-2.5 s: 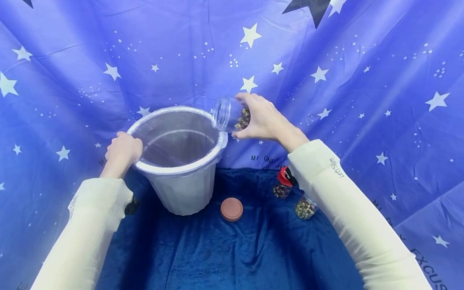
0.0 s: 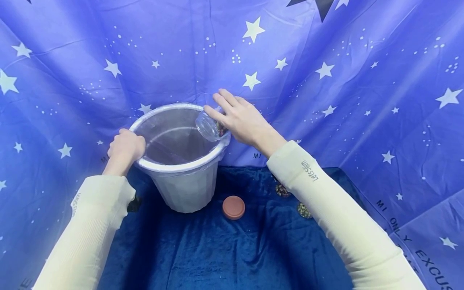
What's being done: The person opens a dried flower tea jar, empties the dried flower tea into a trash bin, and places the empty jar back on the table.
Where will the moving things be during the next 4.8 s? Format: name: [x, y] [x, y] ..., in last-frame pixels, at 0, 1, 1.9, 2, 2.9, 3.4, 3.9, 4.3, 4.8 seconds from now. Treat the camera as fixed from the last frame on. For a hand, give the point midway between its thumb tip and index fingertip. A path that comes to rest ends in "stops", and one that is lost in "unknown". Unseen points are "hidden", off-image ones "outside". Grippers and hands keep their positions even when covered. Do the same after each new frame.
clear open jar: [213, 123] [214, 123] [224, 122] [224, 122] [210, 125] [204, 133] [203, 132] [206, 128] [213, 120]
right hand: [223, 114] [224, 117] [239, 120] [239, 120] [226, 112] [214, 120] [215, 119] [219, 120] [231, 110]

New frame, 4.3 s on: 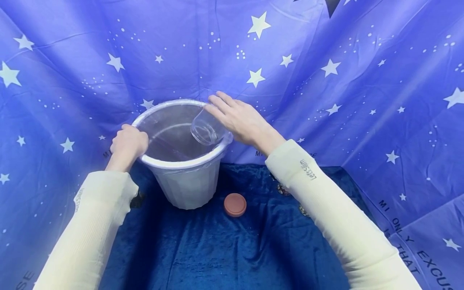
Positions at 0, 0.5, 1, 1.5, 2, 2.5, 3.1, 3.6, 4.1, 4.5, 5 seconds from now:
clear open jar: [210, 126] [217, 117] [215, 119] [205, 127] [206, 135] [204, 133] [203, 123] [205, 132] [205, 130] [205, 125] [210, 121]
right hand: [223, 117] [235, 107] [230, 106] [214, 114] [209, 125] [212, 122] [213, 119] [209, 130] [210, 129] [215, 124] [221, 117]

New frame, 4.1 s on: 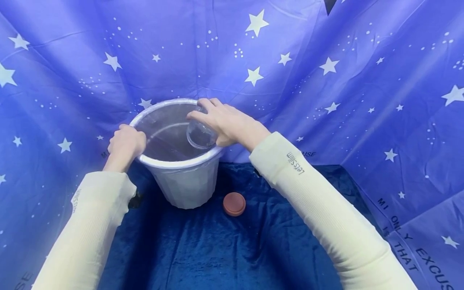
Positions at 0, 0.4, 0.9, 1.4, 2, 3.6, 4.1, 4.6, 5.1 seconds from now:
clear open jar: [203, 129] [203, 124] [208, 120] [198, 126] [199, 131] [225, 111] [227, 116] [227, 118] [237, 119]
right hand: [208, 128] [214, 123] [219, 117] [204, 118] [197, 119] [237, 103] [241, 114] [241, 124] [246, 125]

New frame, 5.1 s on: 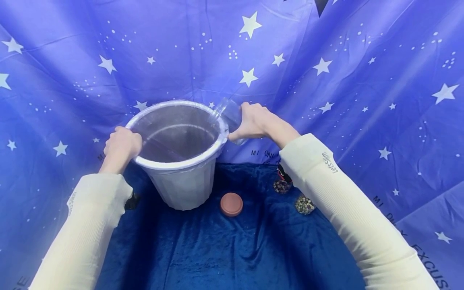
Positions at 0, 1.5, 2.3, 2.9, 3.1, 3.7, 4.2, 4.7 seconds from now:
clear open jar: [232, 119] [259, 112] [271, 119] [279, 141] [280, 149] [279, 164] [275, 172] [273, 180]
right hand: [241, 125] [266, 116] [278, 124] [287, 143] [288, 150] [286, 166] [282, 173] [279, 183]

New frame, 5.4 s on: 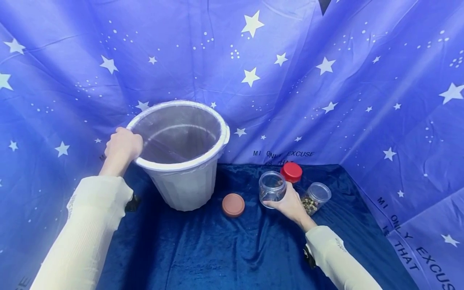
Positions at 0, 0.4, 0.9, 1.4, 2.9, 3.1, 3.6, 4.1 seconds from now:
clear open jar: [272, 188] [271, 191] [267, 195] [269, 198] stops
left hand: [130, 135] [130, 135] [130, 135] [131, 135] [130, 137] [131, 134] [132, 128] [125, 127]
right hand: [279, 192] [278, 194] [275, 198] [276, 201] [278, 202] [279, 201] [283, 196] [284, 194]

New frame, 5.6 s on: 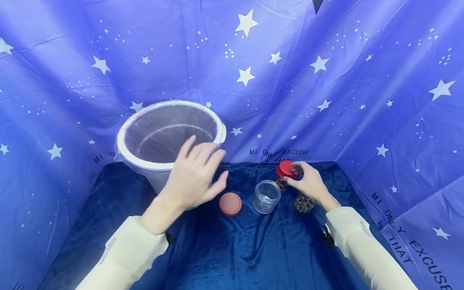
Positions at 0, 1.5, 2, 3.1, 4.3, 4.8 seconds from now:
red-lidded jar of dried flowers: [284, 176] [285, 176] [282, 175] [281, 176] [291, 165] [287, 168]
left hand: [228, 161] [242, 199] [240, 197] [240, 192] [235, 190] [237, 186]
right hand: [295, 172] [298, 171] [292, 172] [287, 173] [298, 163] [294, 166]

